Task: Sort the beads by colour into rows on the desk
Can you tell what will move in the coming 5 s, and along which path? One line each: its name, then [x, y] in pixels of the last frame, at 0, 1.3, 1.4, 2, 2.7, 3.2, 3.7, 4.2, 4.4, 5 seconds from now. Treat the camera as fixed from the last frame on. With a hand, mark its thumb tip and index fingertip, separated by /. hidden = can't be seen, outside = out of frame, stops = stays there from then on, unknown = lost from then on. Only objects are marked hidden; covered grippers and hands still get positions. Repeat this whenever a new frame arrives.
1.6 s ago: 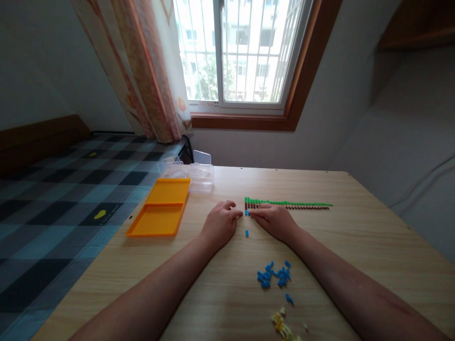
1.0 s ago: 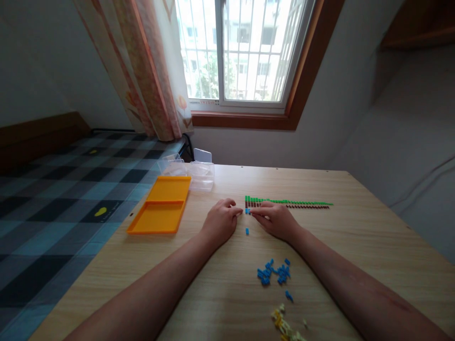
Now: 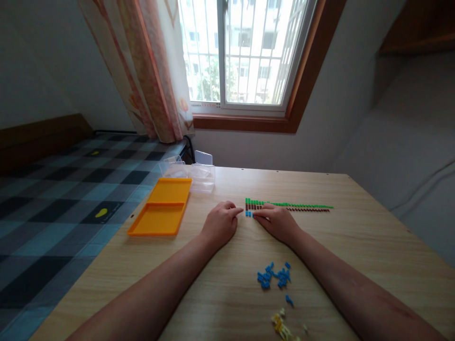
left hand: [234, 216]/[245, 210] [235, 216]/[245, 211] [236, 215]/[244, 211] [258, 251]/[250, 254] [260, 252]/[250, 257] [258, 266]/[243, 257] [255, 273]/[245, 259] [258, 248]/[244, 247] [262, 256]/[246, 252] [268, 291]/[259, 253]
right hand: [256, 216]/[252, 217] [257, 216]/[251, 215] [257, 215]/[252, 215] [263, 225]/[271, 230] [273, 230]/[269, 230] [290, 255]/[266, 234] [288, 258]/[265, 236] [265, 240]/[257, 226] [269, 248]/[257, 224] [283, 277]/[259, 231]

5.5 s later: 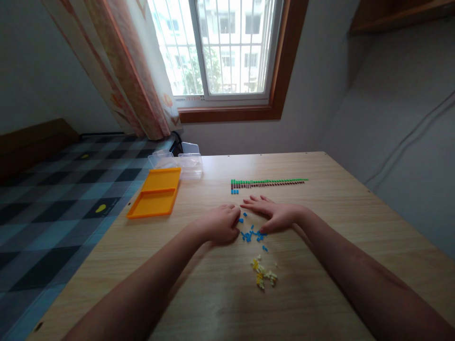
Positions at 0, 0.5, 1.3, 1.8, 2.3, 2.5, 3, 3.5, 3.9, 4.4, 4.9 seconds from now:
blue bead: [245, 214] [245, 214] [245, 214] [245, 214] [245, 215] [245, 215] [243, 202] [241, 191] stops
left hand: [236, 231]/[237, 225] [251, 242]/[241, 224] [238, 216]/[228, 218] [233, 224]/[227, 220] [238, 222]/[226, 220] [236, 216]/[223, 218] [227, 200]/[217, 208] [229, 206]/[225, 212] stops
right hand: [261, 233]/[241, 206] [263, 229]/[243, 205] [261, 222]/[246, 203] [255, 214]/[244, 211] [250, 216]/[246, 216] [249, 215]/[244, 215] [250, 203]/[246, 203] [245, 192]/[240, 191] stops

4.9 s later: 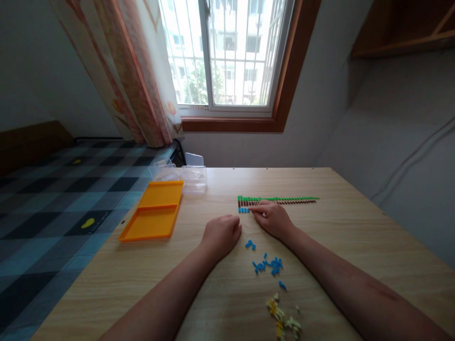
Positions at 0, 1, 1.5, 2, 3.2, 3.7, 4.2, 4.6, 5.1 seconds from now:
blue bead: [250, 242] [251, 223] [251, 214] stops
blue bead: [247, 245] [245, 241] hidden hidden [243, 235] [244, 237] [256, 222] [256, 217] [255, 212]
left hand: [239, 226]/[234, 233] [242, 240]/[233, 241] [240, 236]/[232, 239] [239, 236]/[232, 240] [238, 235]/[232, 238] stops
right hand: [254, 213]/[247, 211] [254, 222]/[251, 223] [255, 217]/[254, 221] [255, 213]/[251, 214] [256, 213]/[251, 213] [252, 236]/[248, 238] [258, 223]/[258, 224] [258, 217]/[261, 217] [259, 212]/[255, 213]

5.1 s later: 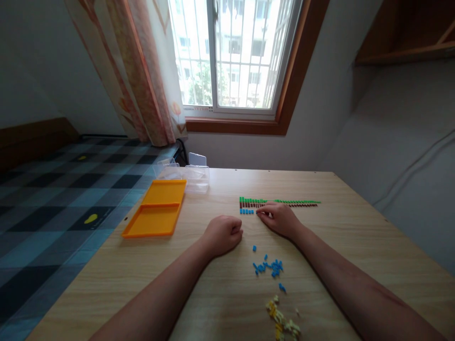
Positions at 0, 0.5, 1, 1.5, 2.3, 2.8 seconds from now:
blue bead: [255, 248] [255, 248] [255, 248] [255, 248] [256, 247] [260, 213]
right hand: [260, 214]/[257, 215] [259, 214]/[254, 214] [260, 213]/[255, 213] [260, 214]/[255, 215] [259, 246]/[255, 245] [263, 214]/[259, 215]

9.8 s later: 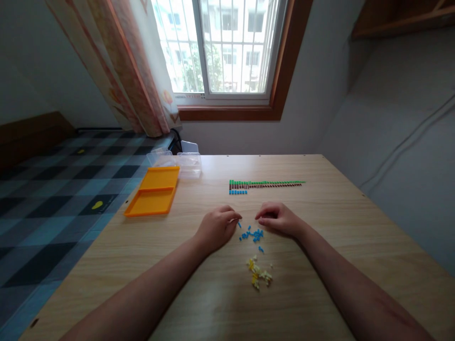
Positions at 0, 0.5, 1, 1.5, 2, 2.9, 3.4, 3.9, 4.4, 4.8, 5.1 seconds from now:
blue bead: [240, 224] [241, 218] [242, 212] stops
blue bead: hidden hidden hidden hidden hidden hidden hidden [269, 226] [259, 218] [259, 218] hidden
blue bead: hidden hidden hidden hidden hidden hidden hidden hidden [231, 235] [243, 221] [241, 219]
left hand: [236, 220]/[243, 221] [235, 224]/[242, 227] [235, 219]/[245, 207] [239, 227]/[251, 231] [237, 227]/[250, 230] [237, 232]/[252, 238] [239, 244]/[256, 249] [235, 244]/[243, 255] [222, 229]/[233, 237] [230, 223]/[244, 221] [238, 229]/[249, 224]
right hand: [258, 224]/[256, 223] [262, 241]/[255, 243] [272, 227]/[259, 230] [273, 230]/[257, 231] [271, 231]/[256, 233] [276, 230]/[262, 235] [275, 239]/[260, 245] [281, 224]/[269, 229] [270, 223]/[260, 222] [263, 226]/[256, 227] [260, 227]/[251, 224]

